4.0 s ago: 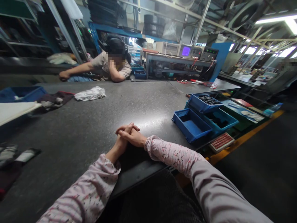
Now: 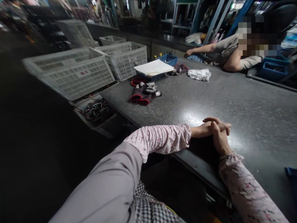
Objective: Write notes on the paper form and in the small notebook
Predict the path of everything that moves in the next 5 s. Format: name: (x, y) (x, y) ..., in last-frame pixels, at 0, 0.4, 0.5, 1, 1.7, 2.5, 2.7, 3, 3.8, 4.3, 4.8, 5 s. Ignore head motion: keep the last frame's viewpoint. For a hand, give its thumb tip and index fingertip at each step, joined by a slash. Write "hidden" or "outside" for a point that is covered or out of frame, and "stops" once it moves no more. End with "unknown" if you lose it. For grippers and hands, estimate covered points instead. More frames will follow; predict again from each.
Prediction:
left hand: (233, 128)/(226, 135) (232, 127)/(227, 135) (231, 128)/(227, 135) (230, 128)/(227, 135) (231, 126)/(235, 135) (233, 125)/(230, 135) (233, 126)/(227, 134) stops

